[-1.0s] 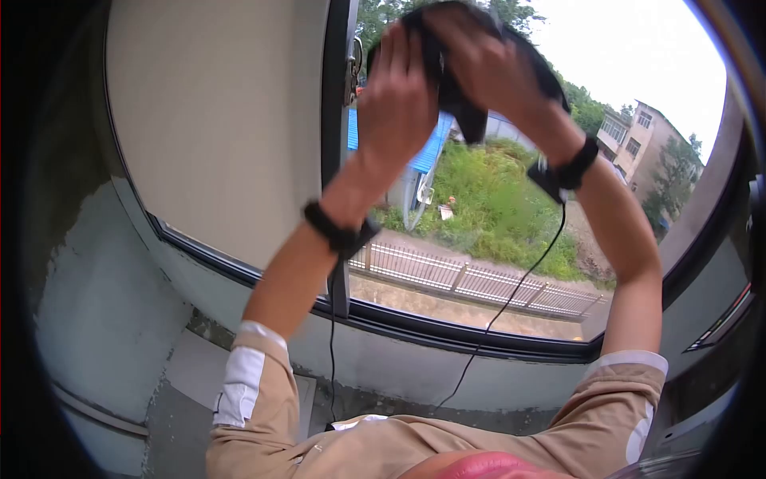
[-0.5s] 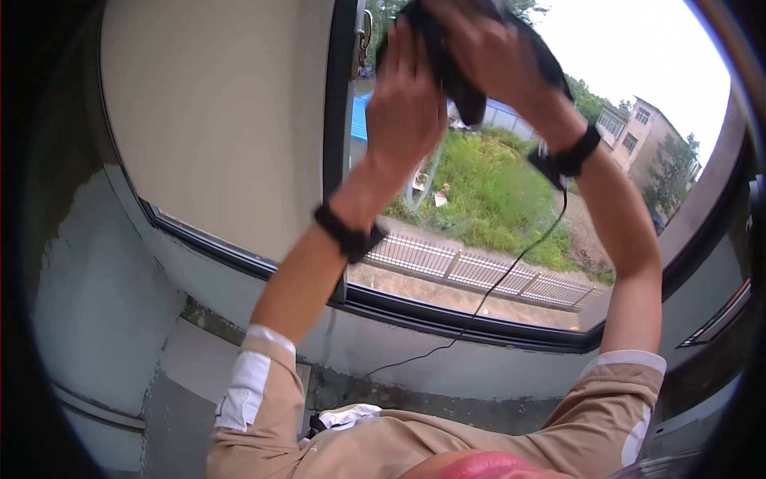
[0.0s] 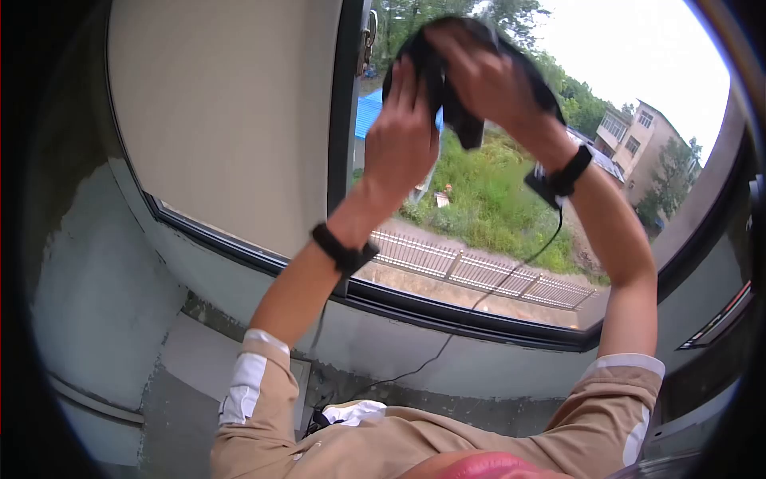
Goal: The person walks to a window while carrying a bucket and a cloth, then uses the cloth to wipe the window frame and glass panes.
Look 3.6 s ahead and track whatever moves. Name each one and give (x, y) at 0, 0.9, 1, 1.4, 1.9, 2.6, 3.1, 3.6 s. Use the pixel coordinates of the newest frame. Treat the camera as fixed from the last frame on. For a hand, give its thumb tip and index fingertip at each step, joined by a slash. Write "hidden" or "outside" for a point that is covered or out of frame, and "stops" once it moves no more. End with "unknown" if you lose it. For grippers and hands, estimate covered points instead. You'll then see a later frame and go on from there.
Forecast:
black cloth: (464, 74) (528, 29) (493, 60) (512, 37) outside hidden hidden hidden
left hand: (426, 113)/(422, 67) (475, 36)/(469, 26) (459, 83)/(445, 71) (481, 15)/outside outside unknown
right hand: (449, 65)/(433, 34) (501, 2)/outside (480, 52)/(479, 14) outside unknown

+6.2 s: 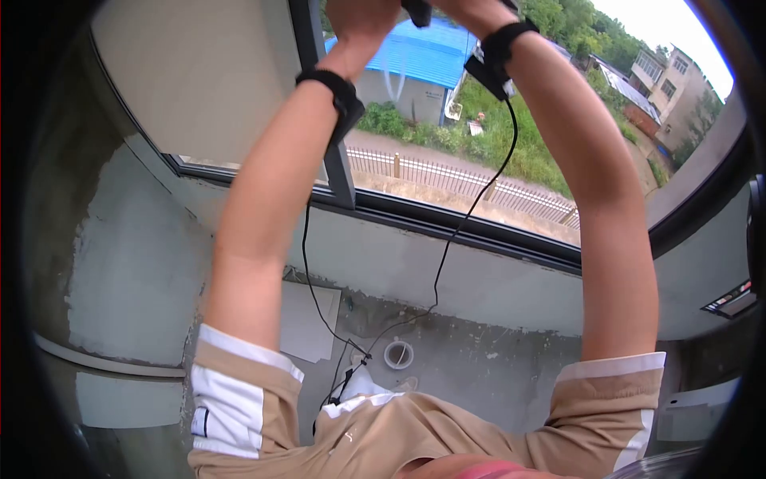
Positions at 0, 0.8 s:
black cloth: (419, 8) (419, 64)
left hand: outside (407, 82)/(400, 50)
right hand: outside (430, 59)/(409, 27)

